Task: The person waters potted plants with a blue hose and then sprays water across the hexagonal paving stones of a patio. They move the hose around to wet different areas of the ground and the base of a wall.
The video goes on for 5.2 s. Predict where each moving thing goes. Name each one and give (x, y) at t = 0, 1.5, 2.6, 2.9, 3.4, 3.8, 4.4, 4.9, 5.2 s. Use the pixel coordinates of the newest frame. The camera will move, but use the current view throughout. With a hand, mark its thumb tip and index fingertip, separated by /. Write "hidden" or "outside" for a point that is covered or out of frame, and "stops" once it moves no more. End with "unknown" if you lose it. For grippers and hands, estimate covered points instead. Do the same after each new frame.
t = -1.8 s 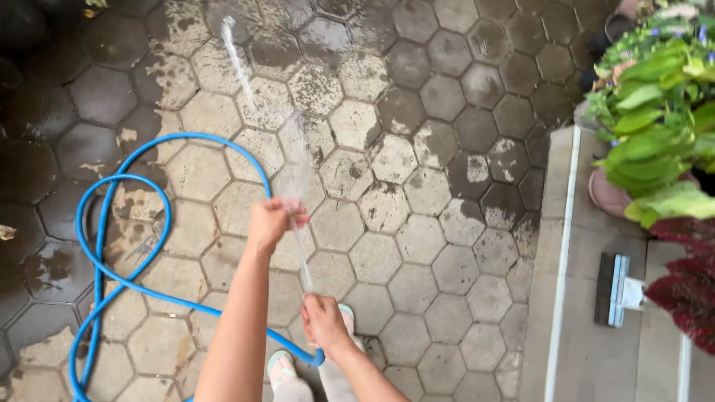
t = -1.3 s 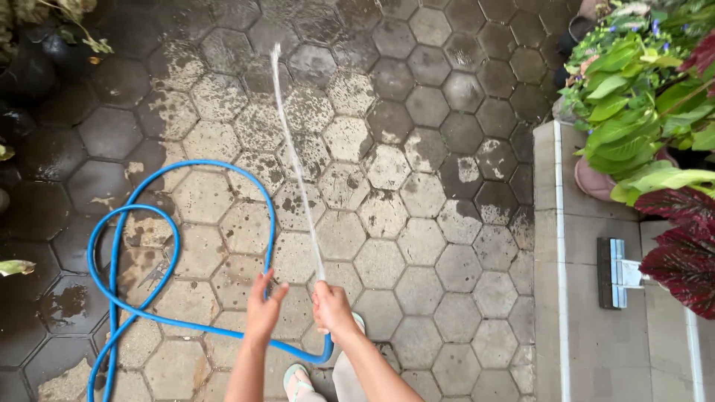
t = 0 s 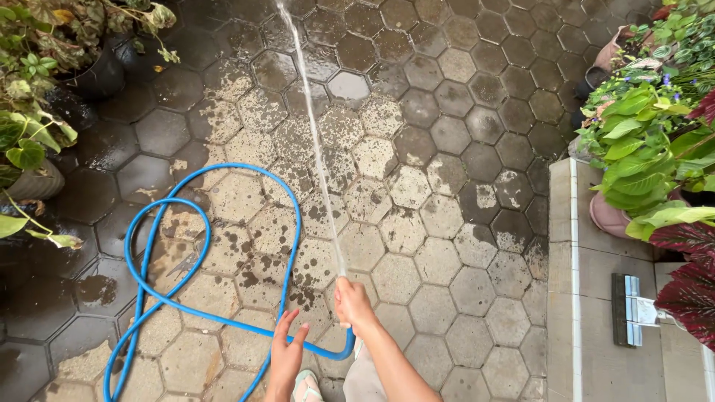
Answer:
blue garden hose: (201, 314) (248, 324) (320, 325) (331, 324) (319, 328) (293, 319) (237, 320) (204, 335) (196, 359)
left hand: (305, 327)/(297, 310) (348, 358)/(344, 340) (397, 355)/(393, 339) (399, 356)/(395, 340) (398, 357)/(395, 341) (388, 356)/(384, 341) (336, 358)/(331, 342) (289, 380)/(285, 363) (275, 398)/(278, 384)
right hand: (340, 282)/(342, 298) (385, 340)/(383, 355) (494, 353)/(486, 364) (490, 344)/(487, 356) (462, 348)/(460, 362) (430, 332)/(429, 348) (347, 321)/(353, 338) (287, 350)/(296, 363) (275, 358)/(280, 380)

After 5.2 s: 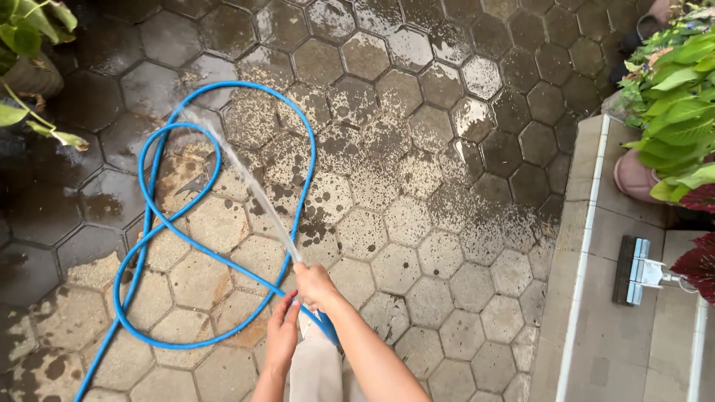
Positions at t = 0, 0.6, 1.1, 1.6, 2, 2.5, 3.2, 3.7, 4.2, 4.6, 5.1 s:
blue garden hose: (218, 258) (215, 286) (180, 321) (182, 349) (206, 354) (236, 360) (316, 360) (312, 361) (272, 354) (251, 355) (257, 384)
left hand: (294, 302)/(296, 291) (314, 389)/(320, 383) outside outside outside outside outside outside outside outside outside
right hand: (296, 265)/(301, 285) (313, 315)/(317, 332) (287, 341)/(285, 362) (304, 369)/(301, 390) (312, 387)/outside (389, 397)/outside outside (453, 392)/outside (391, 377)/outside (384, 366)/(376, 391) outside

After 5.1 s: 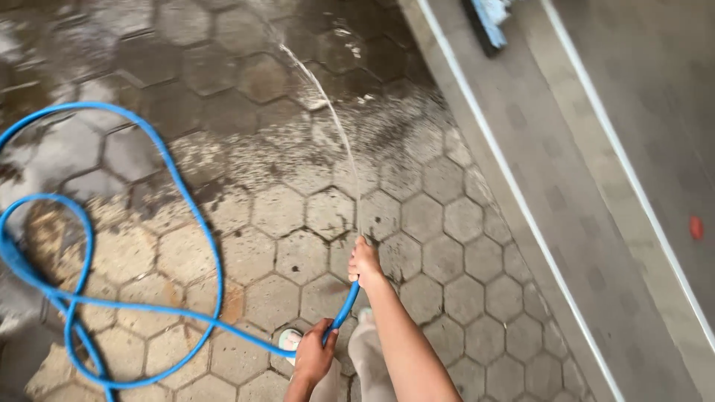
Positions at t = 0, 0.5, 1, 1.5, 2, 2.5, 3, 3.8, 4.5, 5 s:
blue garden hose: (190, 314) (269, 320) (481, 378) (376, 329) (363, 375) outside outside outside outside outside
left hand: (335, 330)/(332, 322) (408, 362)/(405, 354) outside/(461, 392) (445, 362)/(441, 351) (440, 400)/(440, 389) outside outside outside outside outside
right hand: (357, 238)/(356, 254) (449, 292)/(446, 305) (498, 320)/(497, 339) (468, 270)/(470, 289) (487, 336)/(480, 350) outside outside outside outside outside

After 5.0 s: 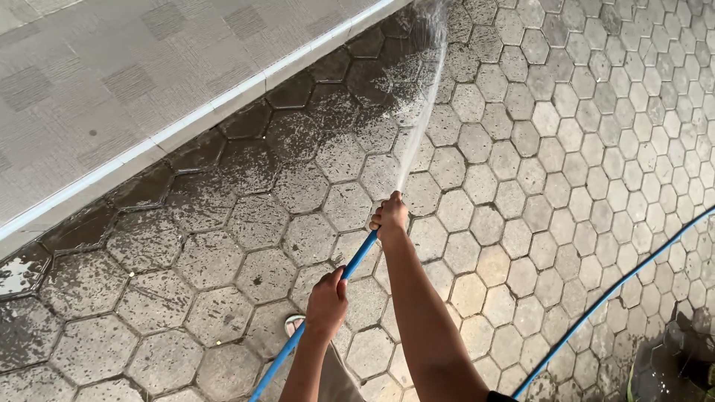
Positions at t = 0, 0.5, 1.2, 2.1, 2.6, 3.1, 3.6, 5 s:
blue garden hose: (357, 257) (368, 252) (304, 401) outside outside outside outside outside
left hand: (342, 279)/(341, 268) (352, 273)/(353, 262) (355, 338)/(352, 324) outside outside outside outside outside
right hand: (397, 194)/(390, 208) (408, 193)/(402, 203) (344, 237)/(350, 251) outside outside outside outside outside

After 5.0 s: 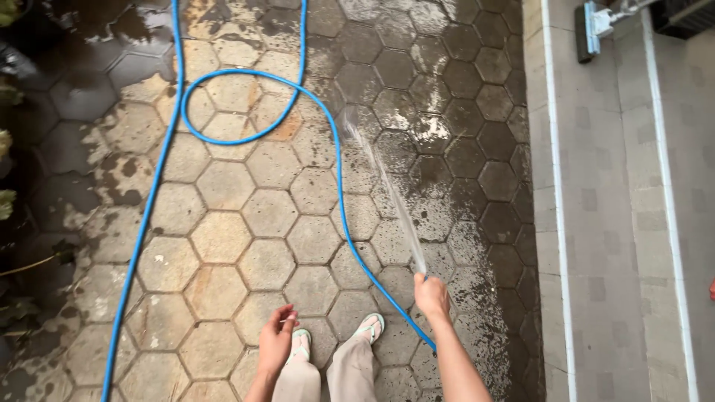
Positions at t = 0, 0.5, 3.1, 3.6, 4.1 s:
blue garden hose: (285, 82) (273, 91) outside outside outside
left hand: (292, 315)/(292, 306) (218, 303)/(218, 295) unknown
right hand: (419, 272)/(424, 288) (364, 213)/(369, 230) outside outside outside

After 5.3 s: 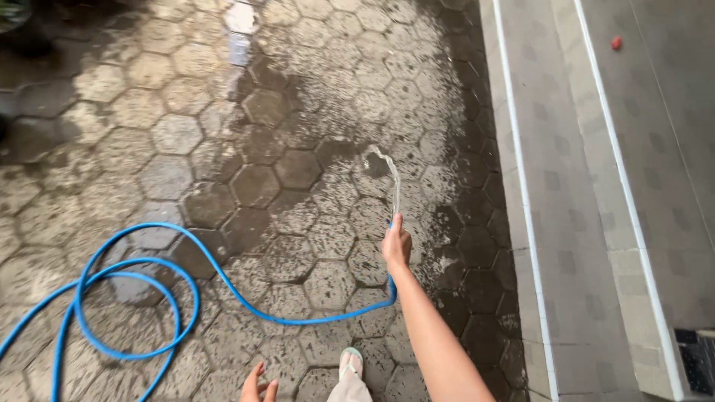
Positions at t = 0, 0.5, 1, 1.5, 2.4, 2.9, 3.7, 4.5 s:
blue garden hose: (218, 271) (279, 276) (297, 280) (296, 283) (305, 267) (291, 263) (275, 260) (266, 261)
left hand: (276, 375)/(260, 356) (320, 332)/(310, 317) (332, 321)/(324, 306) (344, 315)/(337, 302) (333, 301)/(328, 290) (312, 307)/(308, 297) (298, 314)/(293, 303) (295, 314)/(290, 303)
right hand: (398, 212)/(384, 239) (457, 245)/(446, 263) (471, 273)/(459, 292) (475, 320)/(464, 340) (476, 243)/(463, 263) (465, 233)/(454, 251) (436, 243)/(429, 263) (406, 277)/(409, 298)

